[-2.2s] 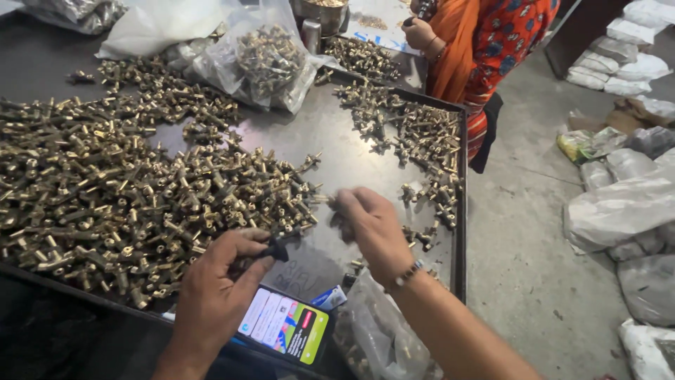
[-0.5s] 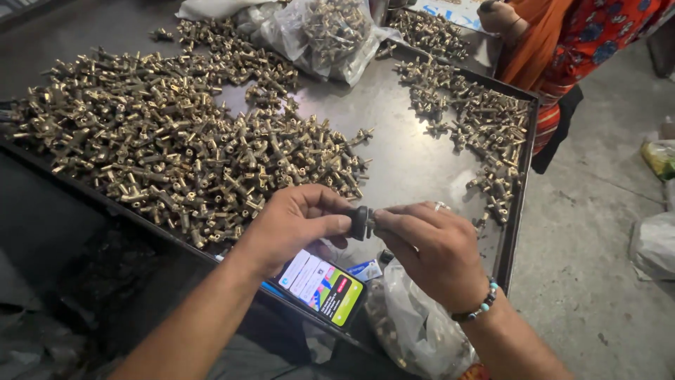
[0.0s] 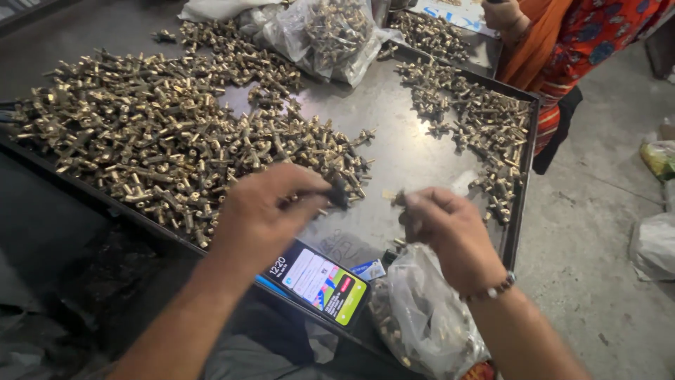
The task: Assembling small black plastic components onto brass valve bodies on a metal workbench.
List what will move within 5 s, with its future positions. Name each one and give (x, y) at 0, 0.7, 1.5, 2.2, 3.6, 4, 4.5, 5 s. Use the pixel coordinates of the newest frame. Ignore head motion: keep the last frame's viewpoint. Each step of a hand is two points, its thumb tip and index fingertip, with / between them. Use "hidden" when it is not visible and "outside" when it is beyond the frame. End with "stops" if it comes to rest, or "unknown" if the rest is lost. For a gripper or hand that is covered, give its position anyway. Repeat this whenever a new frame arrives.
black plastic knob: (336, 192) (334, 215) (389, 225) (396, 238) (363, 216) (358, 230) (361, 231) (330, 214)
brass valve body: hidden (442, 236) (411, 230) (411, 245) hidden hidden hidden hidden
brass valve body: hidden hidden hidden (468, 218) (380, 224) (379, 230) (383, 238) hidden
brass valve body: hidden hidden (481, 223) (481, 223) (481, 223) (481, 223) (481, 223) (465, 218)
left hand: (323, 203)/(322, 188) (324, 224)/(322, 209) (378, 235)/(379, 220) (385, 248)/(381, 235) (352, 224)/(355, 213) (348, 229)/(352, 221) (350, 237)/(351, 223) (319, 219)/(314, 206)
right hand: (407, 203)/(395, 209) (454, 249)/(439, 229) (428, 236)/(422, 227) (420, 235)/(414, 236) (382, 235)/(380, 223) (382, 240)/(381, 224) (398, 240)/(389, 243) (427, 201)/(435, 174)

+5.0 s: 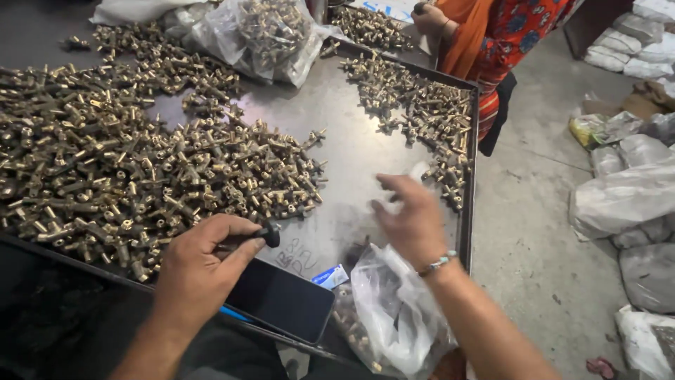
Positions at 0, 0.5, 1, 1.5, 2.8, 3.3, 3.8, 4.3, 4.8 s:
black plastic knob: (270, 234) (309, 232) (327, 242) (318, 252) (240, 262) (238, 266) (236, 269) (234, 273) (232, 261)
brass valve body: (407, 219) (393, 216) (339, 248) (331, 255) hidden hidden hidden hidden hidden
handful of brass valve bodies: (373, 87) (373, 87) (373, 87) (373, 87) (373, 87) (367, 121) (363, 135) (376, 261) (339, 267)
left hand: (259, 242)/(252, 229) (300, 242)/(297, 226) (316, 250)/(317, 236) (307, 253)/(314, 242) (228, 280)/(218, 264) unknown
right hand: (372, 204)/(376, 176) (395, 222)/(400, 217) (352, 254)/(349, 241) (342, 265)/(343, 249) (303, 195)/(305, 157) (347, 142)/(360, 107) (356, 158)/(357, 133) (373, 244)/(378, 226) (355, 218)/(363, 204)

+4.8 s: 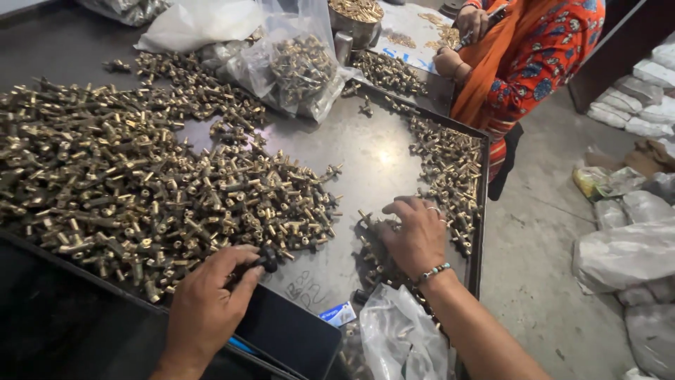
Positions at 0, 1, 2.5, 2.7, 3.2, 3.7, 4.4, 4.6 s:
black plastic knob: (267, 260) (319, 260) (299, 264) (308, 261) (321, 256) (327, 279) (295, 262) (300, 259)
brass valve body: (388, 224) (345, 262) hidden hidden hidden hidden hidden hidden
brass valve body: hidden hidden (376, 217) (373, 211) (342, 256) (348, 280) hidden hidden
left hand: (259, 269)/(253, 255) (308, 270)/(306, 254) (289, 274)/(285, 258) (299, 271)/(295, 254) (310, 265)/(310, 250) (313, 287)/(315, 275) (283, 271)/(278, 257) (291, 268)/(286, 255)
right hand: (378, 229)/(386, 217) (358, 270)/(348, 260) (367, 226)/(382, 224) (370, 219)/(380, 218) (353, 265)/(346, 256) (354, 284)/(351, 283) (366, 233)/(371, 216) (364, 245)/(371, 238)

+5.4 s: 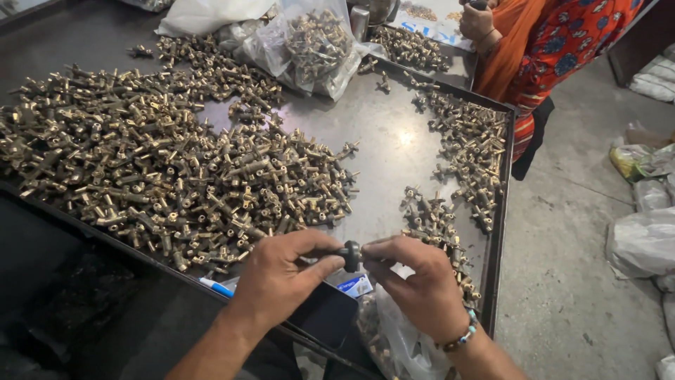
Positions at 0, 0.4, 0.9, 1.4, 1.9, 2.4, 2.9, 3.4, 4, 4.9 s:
black plastic knob: (350, 255) (349, 258) (313, 235) (334, 252) (358, 244) (346, 260) (359, 250) (316, 233) (338, 238) (341, 272)
brass valve body: (368, 256) (369, 261) (343, 168) hidden hidden hidden hidden hidden hidden hidden
brass valve body: hidden hidden hidden (389, 244) (388, 238) (366, 259) (381, 251) hidden hidden hidden
brass valve body: hidden hidden hidden hidden hidden hidden hidden (417, 197) (391, 217) (360, 272)
left hand: (336, 261)/(338, 249) (336, 266)/(338, 256) (302, 245)/(297, 233) (324, 261)/(320, 246) (346, 254)/(344, 241) (334, 259)/(339, 253) (346, 266)/(343, 250) (304, 242)/(297, 232) (329, 250)/(325, 237) (326, 273)/(330, 266)
right hand: (369, 268)/(366, 251) (374, 266)/(368, 255) (390, 192)/(383, 157) (395, 247)/(391, 237) (404, 237)/(401, 231) (377, 271)/(375, 256) (388, 244)/(381, 242) (408, 196)/(400, 171) (393, 215)/(394, 209) (361, 284)/(361, 271)

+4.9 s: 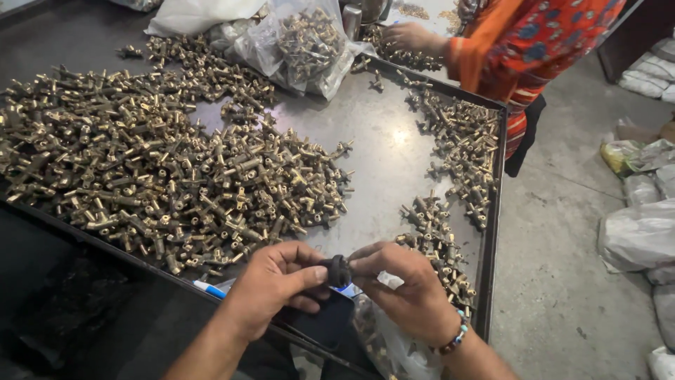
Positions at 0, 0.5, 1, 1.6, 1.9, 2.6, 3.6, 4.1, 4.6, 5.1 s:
black plastic knob: (337, 271) (354, 262) (331, 262) (338, 289) (351, 278) (349, 294) (362, 282) (284, 237) (307, 255) (345, 251)
brass valve body: (356, 270) (371, 260) (354, 262) (355, 287) (371, 281) (367, 291) (382, 283) (407, 195) hidden hidden
left hand: (322, 273)/(327, 265) (337, 275)/(335, 260) (317, 276)/(314, 259) (320, 285)/(328, 281) (330, 286)/(331, 270) (334, 296)/(343, 284) (344, 293)/(347, 277) (278, 256)/(270, 240) (296, 267)/(290, 253) (330, 263)/(330, 246)
right hand: (358, 282)/(358, 270) (376, 258)/(371, 260) (359, 262)/(352, 257) (361, 301)/(357, 286) (373, 290)/(370, 274) (372, 309)/(371, 290) (382, 294)/(380, 281) (414, 187)/(407, 189) (393, 260)/(390, 243) (397, 248)/(386, 233)

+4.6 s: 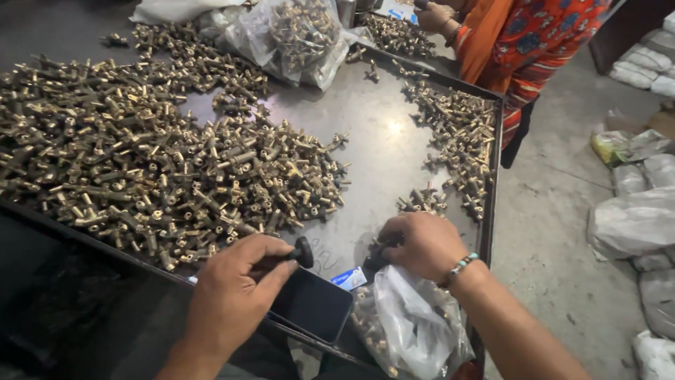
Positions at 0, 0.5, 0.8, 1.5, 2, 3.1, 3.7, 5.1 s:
black plastic knob: (302, 252) (340, 248) (356, 257) (362, 267) (355, 263) (346, 284) (282, 231) (343, 237)
brass valve body: (384, 246) (378, 241) (375, 257) (378, 268) (372, 271) (366, 281) (346, 143) hidden
left hand: (291, 265)/(285, 251) (325, 260)/(326, 243) (339, 269)/(338, 253) (347, 275)/(347, 259) (336, 273)/(341, 259) (331, 286)/(333, 273) (265, 242)/(261, 227) (330, 248)/(328, 231)
right hand: (388, 256)/(385, 239) (392, 244)/(381, 229) (392, 243)/(371, 252) (390, 246)/(377, 261) (380, 266)/(371, 264) (371, 288)/(365, 276) (393, 193)/(396, 144) (370, 258)/(365, 240)

